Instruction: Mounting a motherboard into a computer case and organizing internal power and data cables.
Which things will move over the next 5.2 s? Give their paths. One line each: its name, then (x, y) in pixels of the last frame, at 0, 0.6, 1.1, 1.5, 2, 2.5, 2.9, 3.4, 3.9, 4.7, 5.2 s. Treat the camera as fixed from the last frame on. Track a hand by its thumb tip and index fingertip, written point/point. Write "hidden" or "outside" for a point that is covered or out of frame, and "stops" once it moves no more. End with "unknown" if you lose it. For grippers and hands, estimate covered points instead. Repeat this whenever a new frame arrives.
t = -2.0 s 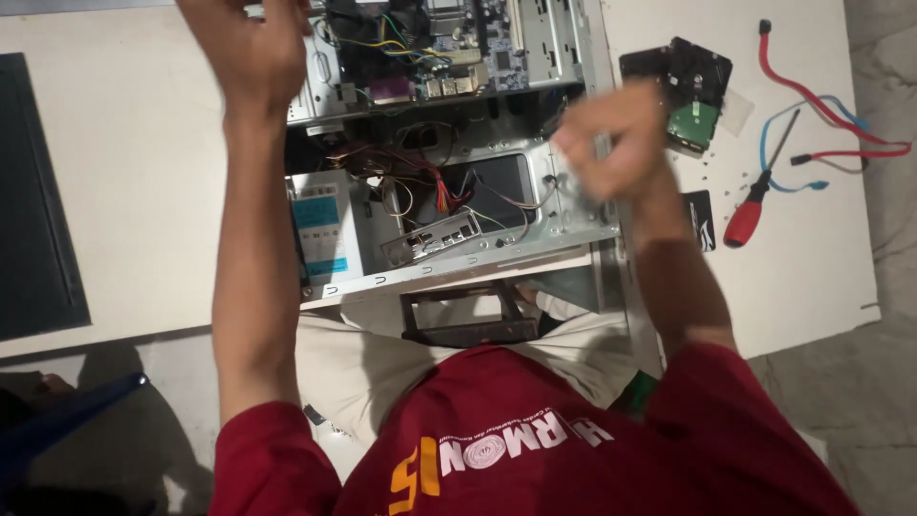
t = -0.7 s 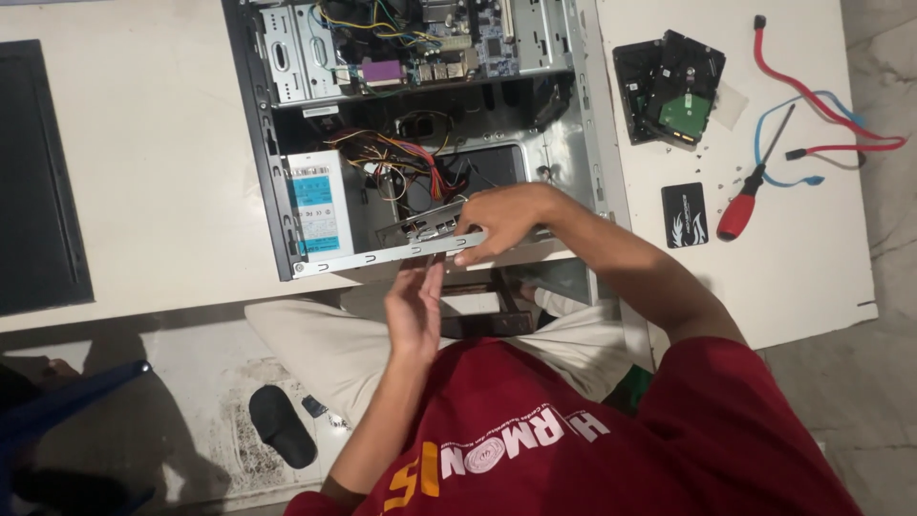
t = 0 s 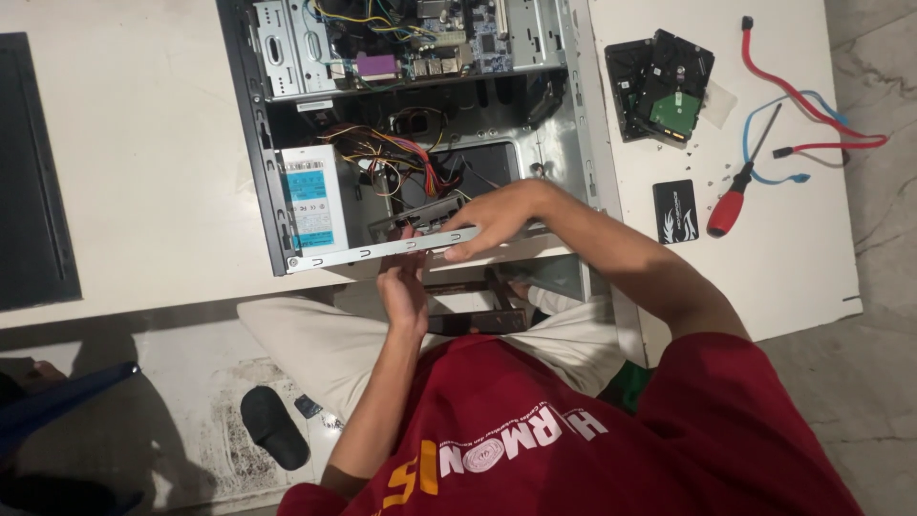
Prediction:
metal I/O shield plate: (417, 219) (416, 216) (418, 219) (432, 223) (435, 220) (425, 188) (413, 122) (413, 96) (409, 97) (414, 120) (398, 87)
left hand: (410, 256)/(402, 231) (405, 247)/(403, 219) (403, 246)/(410, 222) (402, 252)/(409, 240) (408, 255)/(415, 245) (426, 298)/(441, 276) (355, 164)/(361, 144) (355, 95)/(358, 81) (337, 96)/(346, 48) (348, 76)/outside (277, 30)/outside
right hand: (444, 255)/(446, 247) (453, 224)/(441, 208) (454, 228)/(440, 203) (447, 217)/(446, 210) (456, 228)/(446, 211) (436, 188)/(429, 178) (437, 113)/(426, 100) (442, 103)/(441, 83) (458, 107)/(451, 100) (461, 117)/(457, 113) (448, 90)/(450, 74)

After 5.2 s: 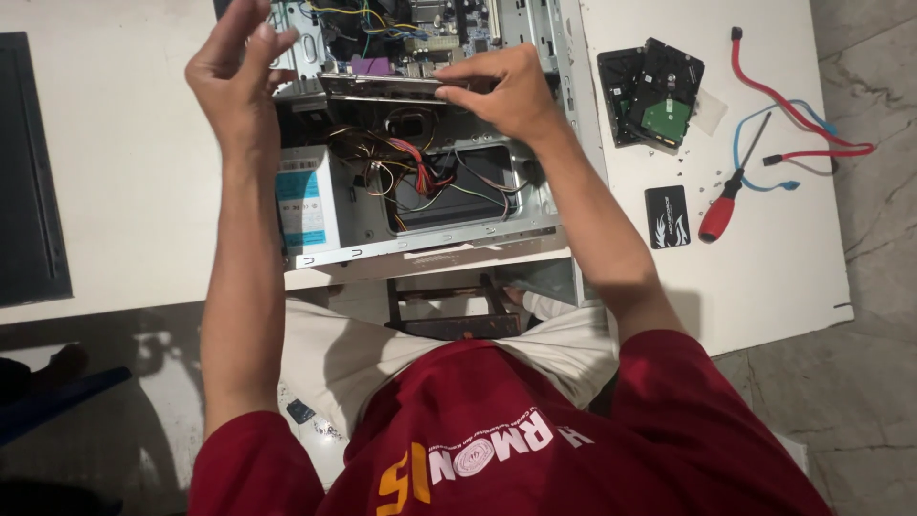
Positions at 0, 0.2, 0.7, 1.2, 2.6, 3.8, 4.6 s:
left hand: (269, 27)/outside (284, 56)/(280, 35) (335, 64)/(330, 60) (331, 74)/(333, 65) (341, 71)/(336, 51) (347, 84)/(339, 53) (341, 87)/(348, 63)

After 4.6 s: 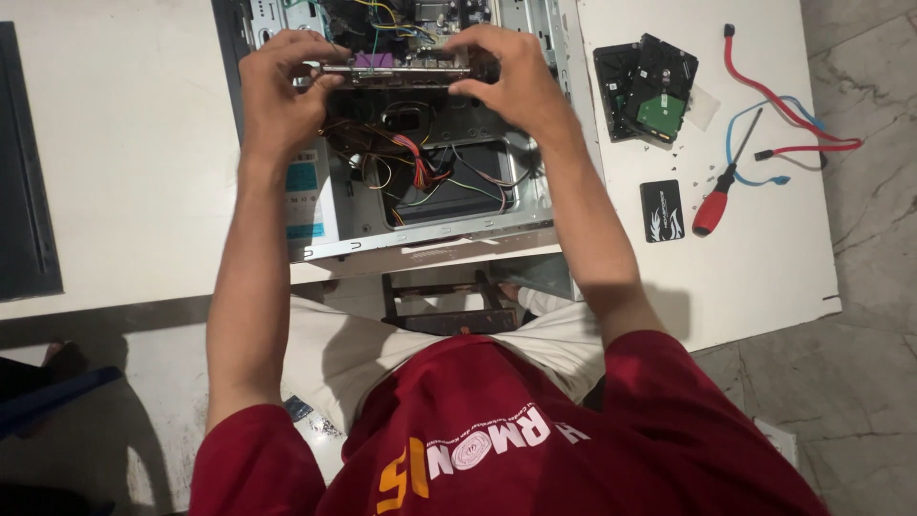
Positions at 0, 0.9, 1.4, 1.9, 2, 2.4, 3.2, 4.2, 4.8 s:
metal I/O shield plate: (393, 76) (395, 76) (395, 74) (395, 75) (397, 75) (396, 76) (395, 75) (394, 73) (415, 96)
motherboard with CPU fan: (404, 14) (404, 14) (404, 14) (404, 14) (404, 14) (404, 14) (408, 17) (407, 18) (428, 32)
left hand: (343, 77)/(351, 52) (345, 76)/(353, 55) (342, 77)/(352, 59) (339, 78)/(344, 60) (334, 76)/(342, 60) (336, 73)/(342, 57) (335, 83)/(347, 58) (318, 88)/(345, 50) (345, 104)/(359, 71)
right hand: (448, 88)/(449, 52) (460, 90)/(449, 43) (460, 83)/(448, 48) (465, 73)/(450, 41) (466, 71)/(451, 42) (469, 72)/(451, 44) (462, 82)/(450, 51) (467, 77)/(449, 45) (495, 93)/(473, 59)

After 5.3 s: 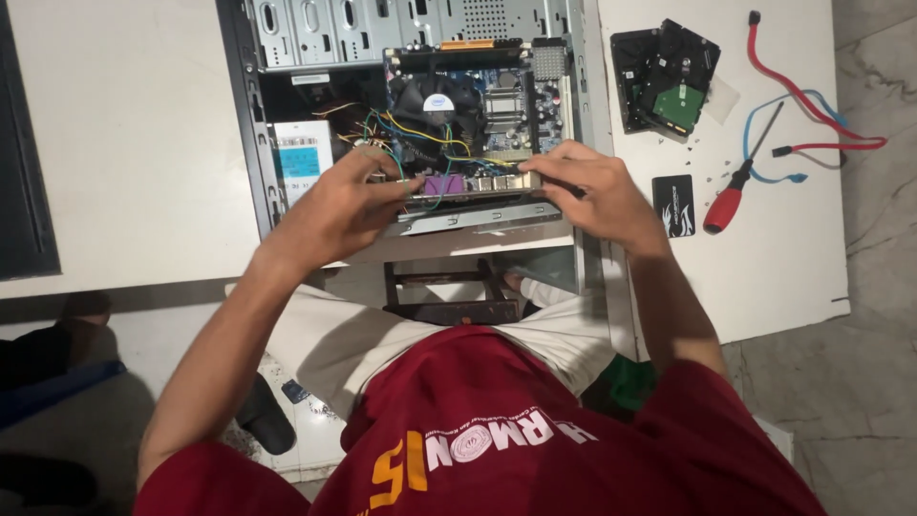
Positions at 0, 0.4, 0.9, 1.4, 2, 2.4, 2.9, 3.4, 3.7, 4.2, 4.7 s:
metal I/O shield plate: (473, 199) (481, 229) (468, 170) (430, 48) (432, 51) stops
motherboard with CPU fan: (477, 120) (489, 142) (472, 73) outside (437, 4) (438, 13) (437, 19) (435, 17) (434, 25) (437, 19) (433, 17)
bundle of multicolored power cables: (365, 132) (365, 132) (365, 132) (365, 132) (365, 132) (397, 131) (388, 119) (370, 118) (346, 115) (352, 116) (381, 133)
left hand: (395, 207)/(415, 192) (400, 232)/(430, 219) (374, 180)/(407, 169) (358, 62)/(378, 35) (394, 118)/(380, 90) (432, 196)/(493, 144) (436, 125)/(444, 110) (408, 124)/(406, 121) (406, 113)/(398, 106) (415, 166)/(403, 127) (436, 198)/(432, 197)
right hand: (540, 190)/(522, 169) (555, 219)/(539, 200) (542, 162)/(526, 139) (510, 43)/(488, 11) (501, 51)/(487, 14) stops

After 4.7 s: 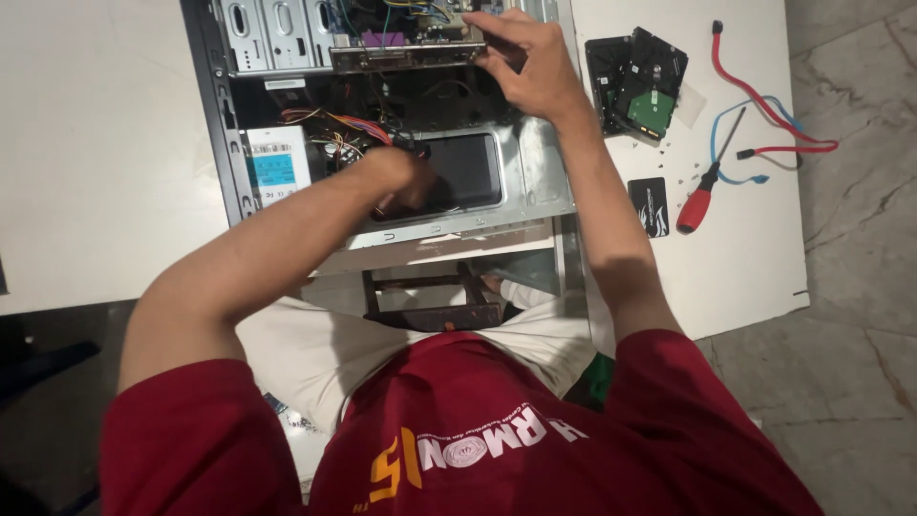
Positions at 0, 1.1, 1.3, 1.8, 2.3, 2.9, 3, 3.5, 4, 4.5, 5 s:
motherboard with CPU fan: (410, 17) (408, 32) (412, 34) (413, 35) (414, 32) (413, 26) (412, 24) (409, 21) (409, 21) (409, 29) (411, 30)
bundle of multicolored power cables: (358, 136) (362, 130) (359, 126) (354, 127) (342, 120) (337, 118) (334, 118) (328, 116) (333, 118) (332, 123) (351, 141)
left hand: (415, 201)/(411, 200) (453, 132)/(451, 127) (445, 122)/(449, 130) (445, 113)/(455, 116) (452, 95)/(454, 89) (438, 110)/(442, 109) (436, 106)/(437, 107) (410, 86)/(405, 112) (429, 149)/(431, 144) (429, 140)/(429, 141) (386, 153)/(403, 117)
right hand: (477, 53)/(465, 15) (473, 57)/(467, 25) (474, 59)/(474, 31) (474, 57)/(469, 37) (474, 57)/(471, 26) (479, 51)/(466, 17) (479, 51)/(466, 15) (475, 53)/(463, 16) (478, 52)/(463, 14) (476, 53)/(464, 19) (475, 53)/(471, 26)

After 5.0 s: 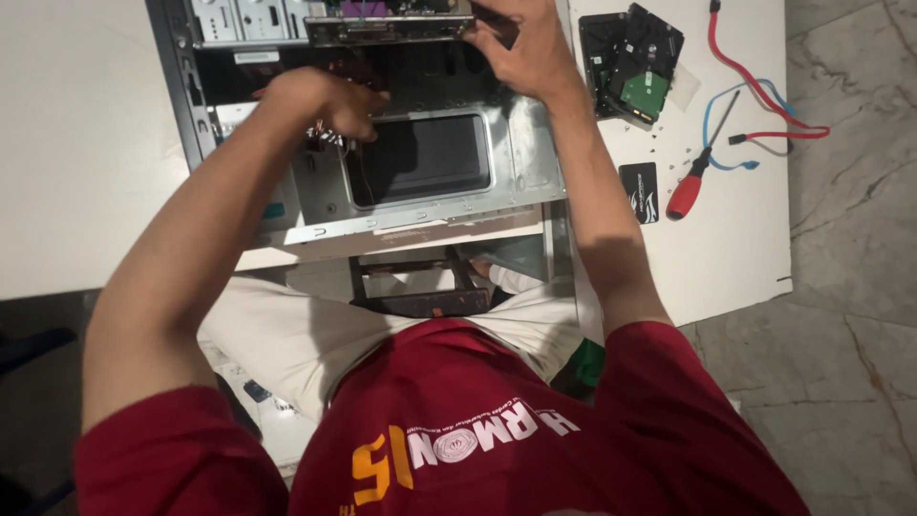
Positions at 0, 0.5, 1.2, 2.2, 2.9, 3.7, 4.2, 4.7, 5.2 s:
metal I/O shield plate: (388, 29) (389, 32) (390, 31) (390, 31) (392, 34) (393, 38) (396, 37) (397, 38) (400, 47)
bundle of multicolored power cables: (332, 125) (338, 131) (348, 129) (334, 101) (344, 105) stops
left hand: (370, 139)/(388, 100) (379, 121)/(378, 106) (403, 121)/(426, 101) (427, 131)/(433, 116) (445, 106)/(443, 102) (322, 80)/outside (339, 42)/(324, 6) (337, 47)/(335, 13) (329, 62)/(335, 26)

